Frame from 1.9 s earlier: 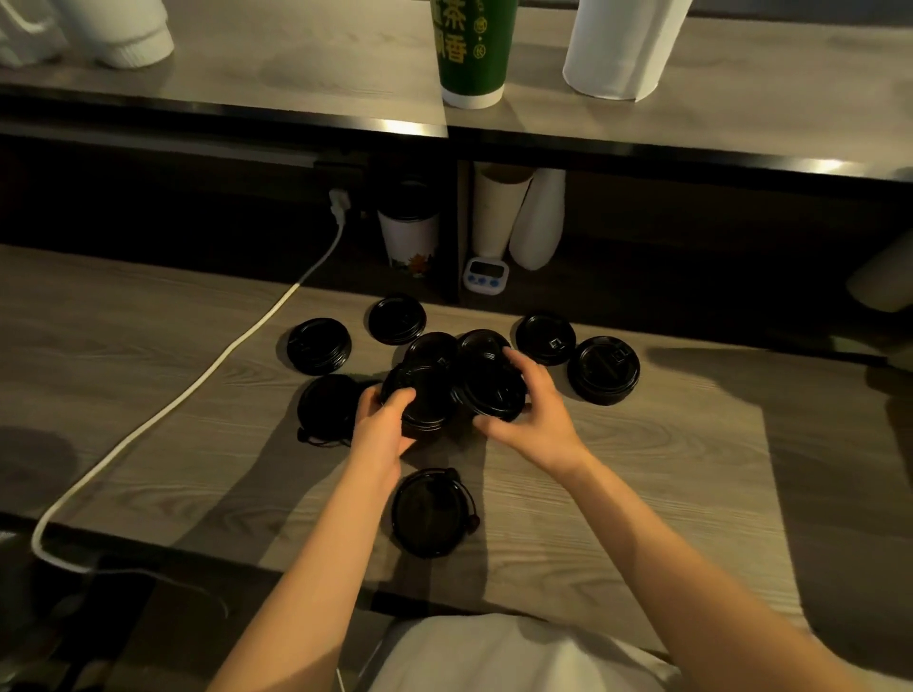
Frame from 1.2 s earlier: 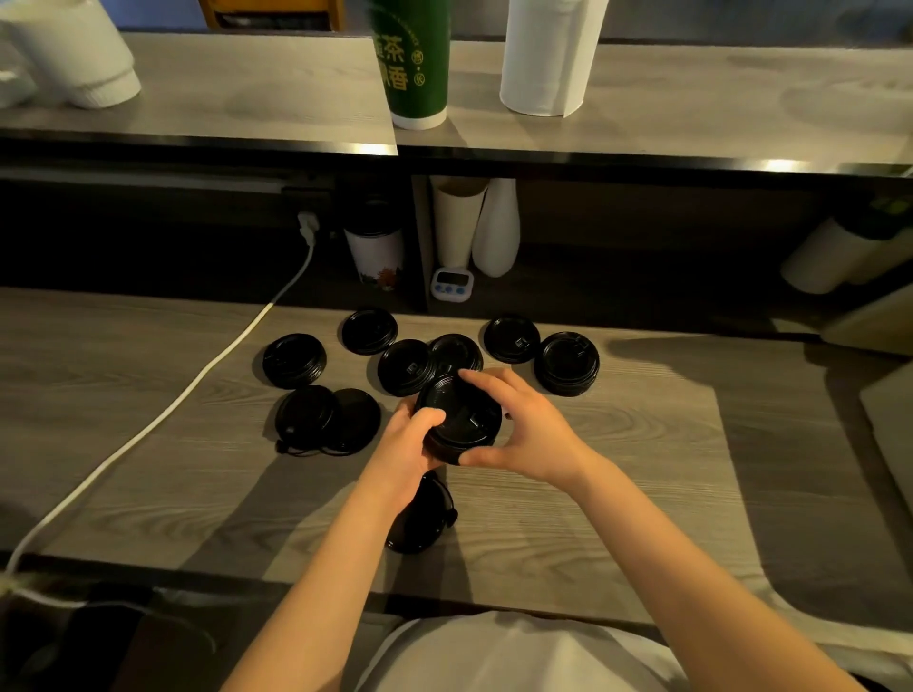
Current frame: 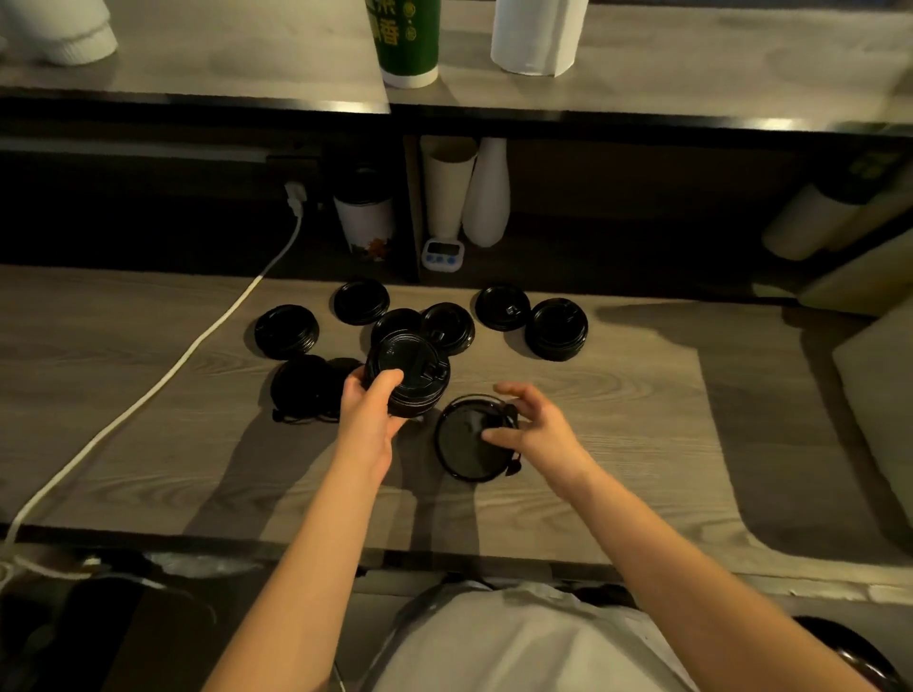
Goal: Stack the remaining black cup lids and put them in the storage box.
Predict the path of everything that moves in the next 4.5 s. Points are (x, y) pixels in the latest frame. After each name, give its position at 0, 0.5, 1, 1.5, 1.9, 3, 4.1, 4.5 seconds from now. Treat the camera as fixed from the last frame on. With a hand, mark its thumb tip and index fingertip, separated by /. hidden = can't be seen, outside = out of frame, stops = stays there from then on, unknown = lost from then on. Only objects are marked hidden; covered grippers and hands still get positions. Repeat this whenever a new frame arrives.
stack of black cup lids: (407, 377) (638, 354) outside outside outside outside outside outside
black cup lid: (407, 368) (643, 348) outside outside outside outside outside outside
flat black lid with plug: (476, 438) (728, 409) outside outside outside outside stops
left hand: (401, 372)/(387, 358) (616, 346)/(602, 324) outside outside outside outside outside outside
right hand: (481, 435)/(489, 393) (752, 401)/(768, 372) outside outside outside outside outside outside

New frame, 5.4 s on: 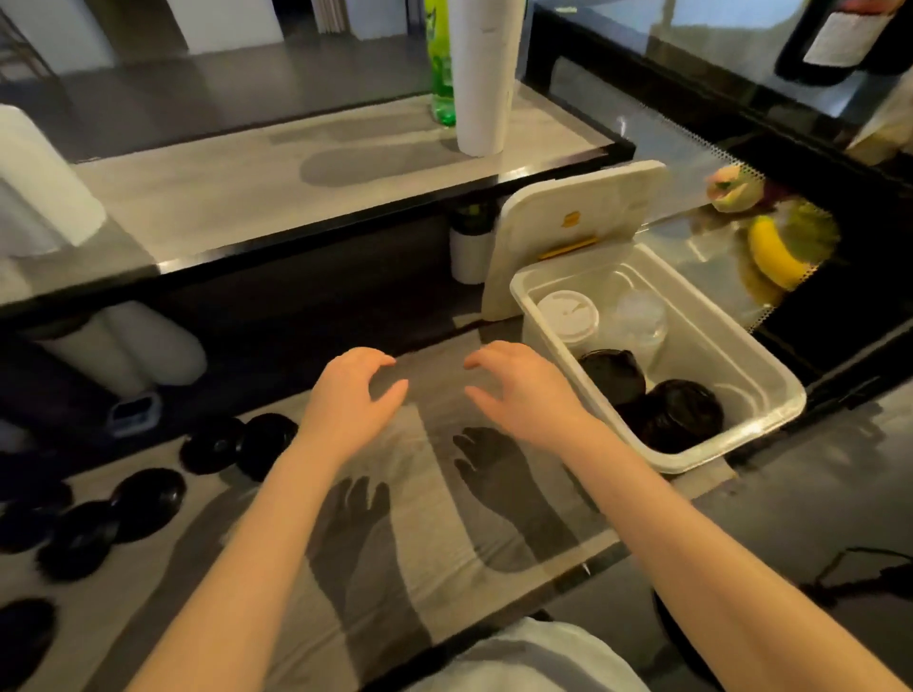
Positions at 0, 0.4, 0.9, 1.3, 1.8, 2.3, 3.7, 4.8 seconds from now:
black cup lid: (77, 541) (77, 541) (77, 541) (77, 541) (77, 541) (77, 541) (77, 541) (161, 514)
black cup lid: (147, 502) (147, 502) (140, 499) (145, 512) (103, 493) (103, 510) (48, 512) (201, 466)
black cup lid: (213, 445) (213, 445) (206, 444) (218, 457) (164, 435) (140, 480) (175, 464) (219, 465)
left hand: (406, 379)/(396, 354) (229, 501)/(222, 487) (152, 510)/(116, 468) (161, 525)/(129, 488) (130, 507)/(72, 463) (121, 527)/(91, 464) (35, 509)/(32, 494) (161, 514)/(114, 508)
right hand: (464, 387)/(463, 360) (298, 471)/(301, 452) (195, 457)/(208, 419) (203, 481)/(207, 425) (126, 469)/(157, 405) (119, 494)/(105, 448) (157, 473)/(152, 449) (208, 442)/(203, 438)

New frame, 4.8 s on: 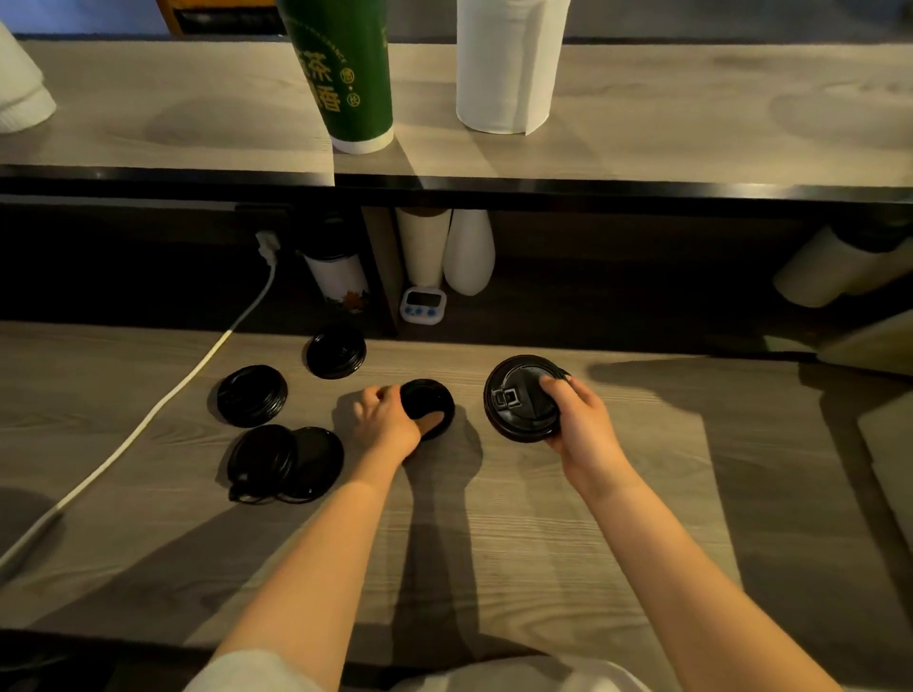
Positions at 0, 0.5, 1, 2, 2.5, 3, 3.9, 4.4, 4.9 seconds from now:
black cup lid: (424, 408) (459, 411) (489, 452) (449, 420) (479, 437) (588, 499) hidden hidden hidden
black cup lid: (525, 398) (515, 406) (494, 432) (444, 416) (472, 421) (562, 445) hidden hidden hidden
black cup lid: (525, 401) (515, 409) (494, 435) (444, 418) (472, 424) (562, 448) hidden hidden hidden
short stack of black cup lids: (553, 391) (553, 391) (553, 391) (536, 406) (528, 420) (572, 442) outside outside outside
left hand: (436, 413)/(394, 386) (454, 404)/(450, 386) (476, 423)/(476, 412) (445, 416)/(405, 403) (471, 414)/(463, 402) (515, 420)/(541, 419) outside outside outside
right hand: (539, 379)/(533, 372) (528, 388)/(519, 381) (505, 405)/(509, 392) (518, 430)/(557, 385) (526, 431)/(520, 392) (579, 451)/(572, 394) outside outside outside

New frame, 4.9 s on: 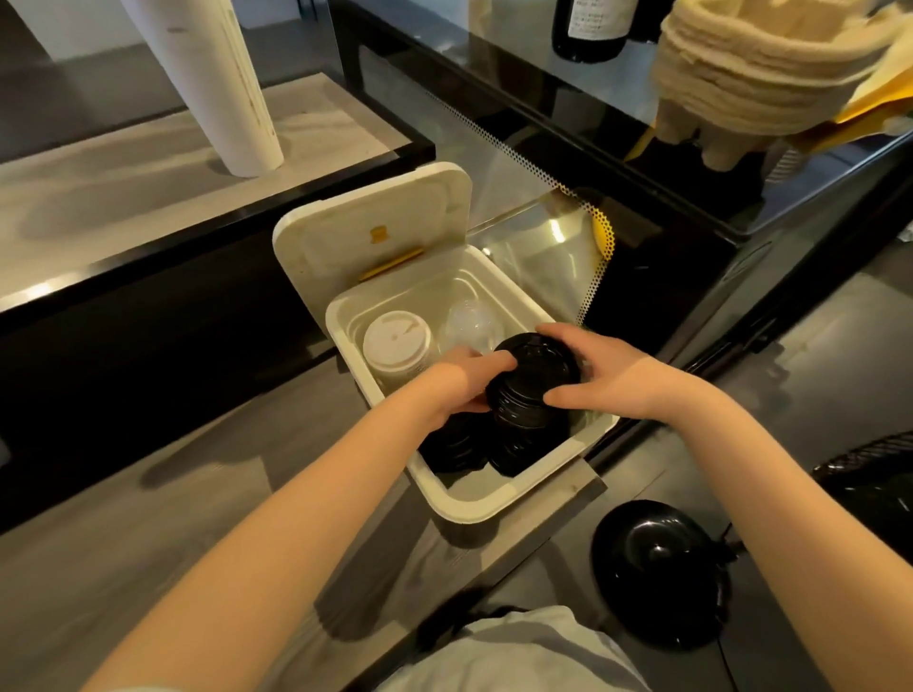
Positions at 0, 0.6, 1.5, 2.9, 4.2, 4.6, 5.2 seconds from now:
short stack of black cup lids: (532, 380) (477, 338) (433, 346) (428, 361) (532, 413) (532, 416) (510, 429)
left hand: (513, 361)/(503, 371) (454, 314)/(458, 324) (409, 325)/(420, 322) (405, 341)/(415, 338) (502, 388)/(491, 370) (496, 403)/(495, 377) (251, 426)/(243, 383)
right hand: (539, 398)/(526, 327) (547, 387)/(533, 320) (521, 407)/(497, 387) (525, 391)/(508, 368) (541, 402)/(526, 359) (530, 402)/(513, 362) (318, 402)/(310, 366)

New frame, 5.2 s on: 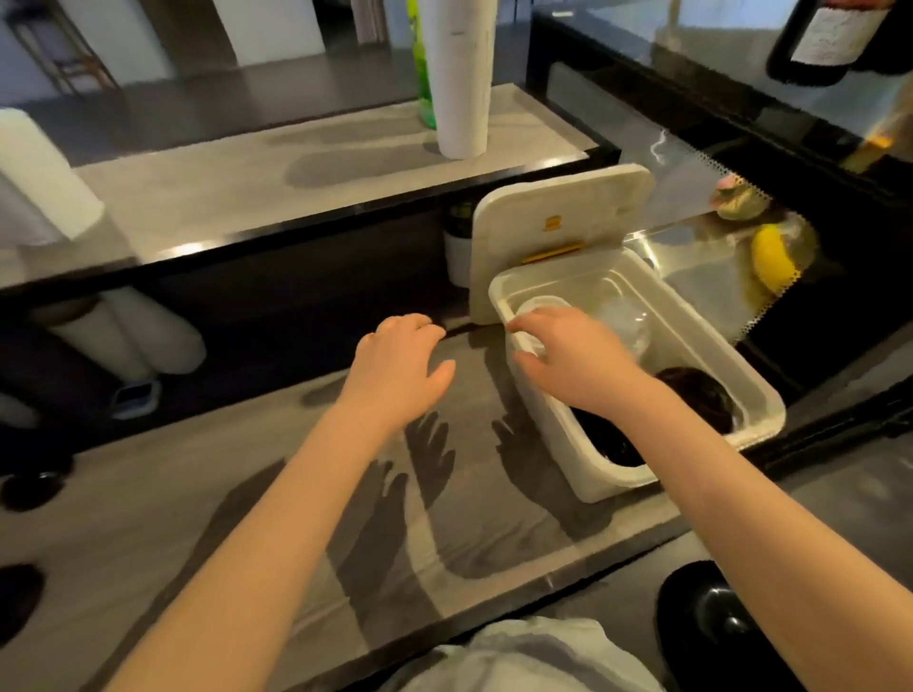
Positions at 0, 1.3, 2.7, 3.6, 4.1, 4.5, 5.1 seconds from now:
black cup lid: (34, 482) (34, 482) (57, 472) outside outside outside outside
flat black lid with plug: hidden outside outside outside outside outside (36, 570)
left hand: (455, 355)/(445, 322) outside outside outside outside outside outside
right hand: (514, 346)/(505, 318) (58, 511)/(66, 481) (13, 506)/(52, 457) outside outside outside (22, 616)/(37, 539)

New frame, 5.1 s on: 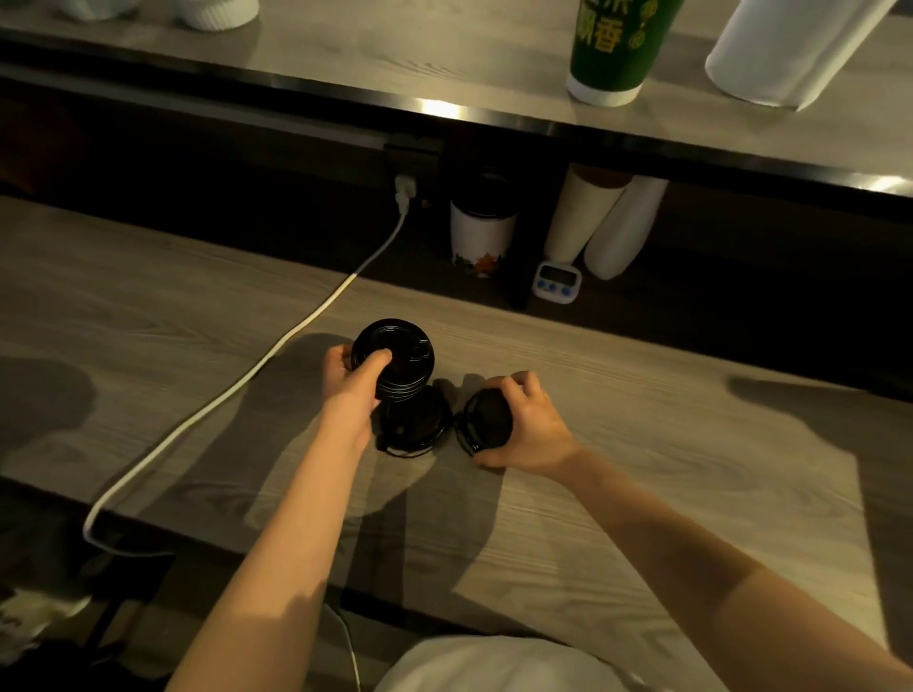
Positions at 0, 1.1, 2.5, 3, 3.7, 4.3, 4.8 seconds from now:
black cup lid: (392, 360) outside outside outside outside outside outside
black cup lid: (392, 355) outside outside outside outside outside outside
flat black lid with plug: (486, 422) outside outside hidden hidden hidden hidden
left hand: (388, 354)/(366, 343) outside/(910, 395) outside outside outside outside outside
right hand: (473, 460)/(483, 389) outside outside outside outside outside outside

